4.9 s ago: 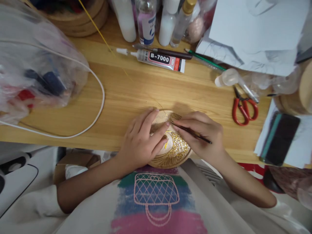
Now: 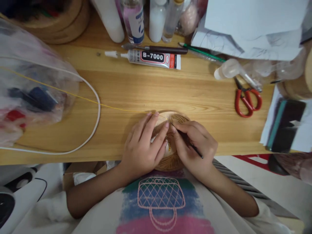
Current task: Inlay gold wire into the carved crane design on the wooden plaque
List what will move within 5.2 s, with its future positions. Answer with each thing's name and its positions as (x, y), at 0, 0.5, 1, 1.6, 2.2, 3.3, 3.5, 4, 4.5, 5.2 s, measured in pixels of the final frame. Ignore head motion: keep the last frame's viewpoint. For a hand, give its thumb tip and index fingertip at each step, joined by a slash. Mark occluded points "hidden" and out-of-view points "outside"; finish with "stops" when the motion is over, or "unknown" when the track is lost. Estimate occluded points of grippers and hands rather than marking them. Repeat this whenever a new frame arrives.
black tweezers: (188, 140) (198, 142) (189, 144) (192, 143) (191, 143) (192, 135) stops
thin gold wire: (80, 98) (82, 99) (78, 93) (79, 86) (79, 73) (77, 69) (76, 67) (76, 71) (75, 64) (98, 60)
left hand: (164, 140)/(168, 124) (168, 140)/(169, 124) (168, 138)/(169, 124) (164, 138)/(168, 124) (162, 135)/(168, 123) (158, 133)/(168, 123) (158, 133)/(168, 123) (161, 134)/(167, 124) (165, 140)/(170, 126) (166, 139)/(169, 125)
right hand: (175, 132)/(171, 129) (180, 133)/(181, 127) (183, 136)/(170, 126) (184, 134)/(175, 123) (184, 134)/(176, 123) (177, 131)/(173, 125) stops

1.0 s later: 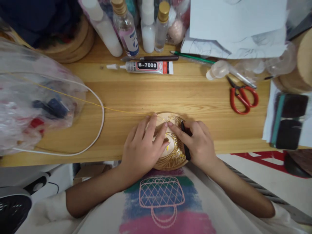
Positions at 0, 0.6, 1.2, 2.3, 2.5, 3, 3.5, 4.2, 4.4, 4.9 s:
black tweezers: (186, 142) (188, 141) (188, 141) (186, 133) (186, 133) (186, 133) (187, 134) stops
thin gold wire: (85, 101) (86, 95) (86, 85) (84, 82) (83, 81) (83, 84) (83, 78) (101, 73) (98, 73) (90, 80)
left hand: (166, 138)/(166, 125) (162, 137)/(165, 124) (160, 135)/(165, 124) (156, 133)/(165, 123) (156, 133)/(165, 123) (159, 134)/(165, 124) (163, 140)/(168, 126) stops
right hand: (180, 135)/(168, 126) (180, 133)/(171, 123) (180, 133)/(173, 123) (173, 130)/(168, 124) stops

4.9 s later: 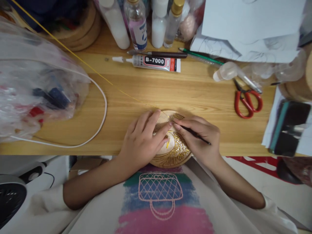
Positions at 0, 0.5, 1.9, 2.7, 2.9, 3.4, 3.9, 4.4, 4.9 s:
black tweezers: (192, 133) (192, 131) (194, 131) (203, 128) (201, 131) (198, 132) (199, 131) (208, 129) (200, 115)
thin gold wire: (95, 71) (81, 73) (87, 76) (87, 75) (80, 65) (97, 79) (101, 80) (98, 79) (88, 77)
right hand: (176, 128)/(173, 123) (177, 128)/(173, 123) (178, 127)/(172, 123) (185, 125)/(183, 118) (185, 127)/(184, 120) (183, 129)/(182, 121) (184, 128)/(182, 120) (196, 122)/(193, 114) (213, 110)/(202, 103)

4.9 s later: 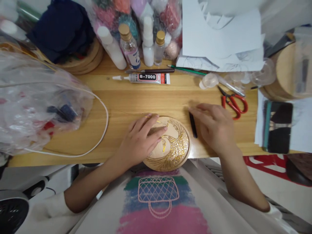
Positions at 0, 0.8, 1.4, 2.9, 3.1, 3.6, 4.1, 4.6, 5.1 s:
red-handled scissors: (232, 102) (230, 105) (251, 122) (187, 130) (186, 129) (184, 128) (184, 128) (183, 128) (182, 127)
thin gold wire: (93, 94) (100, 96) (94, 93) (88, 94) stops
right hand: (202, 114)/(192, 108) (225, 111)/(231, 102) (255, 129)/(245, 113) (188, 133)/(179, 133) (182, 132)/(176, 134) (178, 131)/(178, 135) (182, 132)/(178, 134) (182, 132)/(176, 134) (178, 130)/(176, 132)

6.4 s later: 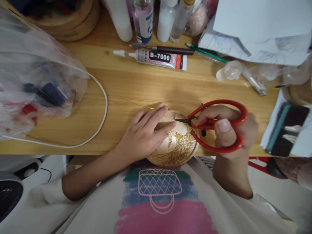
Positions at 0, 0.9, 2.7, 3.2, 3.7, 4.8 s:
red-handled scissors: (212, 125) (209, 129) hidden hidden outside (237, 61)
thin gold wire: (88, 70) (72, 62) hidden hidden (160, 88) hidden
left hand: (165, 133)/(174, 125) (167, 134)/(175, 125) (223, 203)/(208, 205) (221, 193)/(204, 201) (211, 161)/(201, 167) (198, 78)/(190, 72)

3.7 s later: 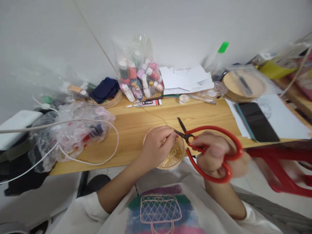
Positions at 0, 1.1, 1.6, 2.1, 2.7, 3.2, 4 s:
red-handled scissors: (207, 148) (175, 95) (173, 92) (174, 92) (180, 97) stops
thin gold wire: (139, 105) hidden hidden hidden (134, 103) (136, 101) (145, 52)
left hand: (175, 134)/(176, 144) (169, 106)/(166, 105) unknown
right hand: (203, 142)/(190, 146) (176, 83)/(169, 97) (172, 80)/(168, 95) (175, 78)/(170, 95) (181, 80)/(174, 100) (184, 78)/(177, 99) (177, 84)/(173, 99)

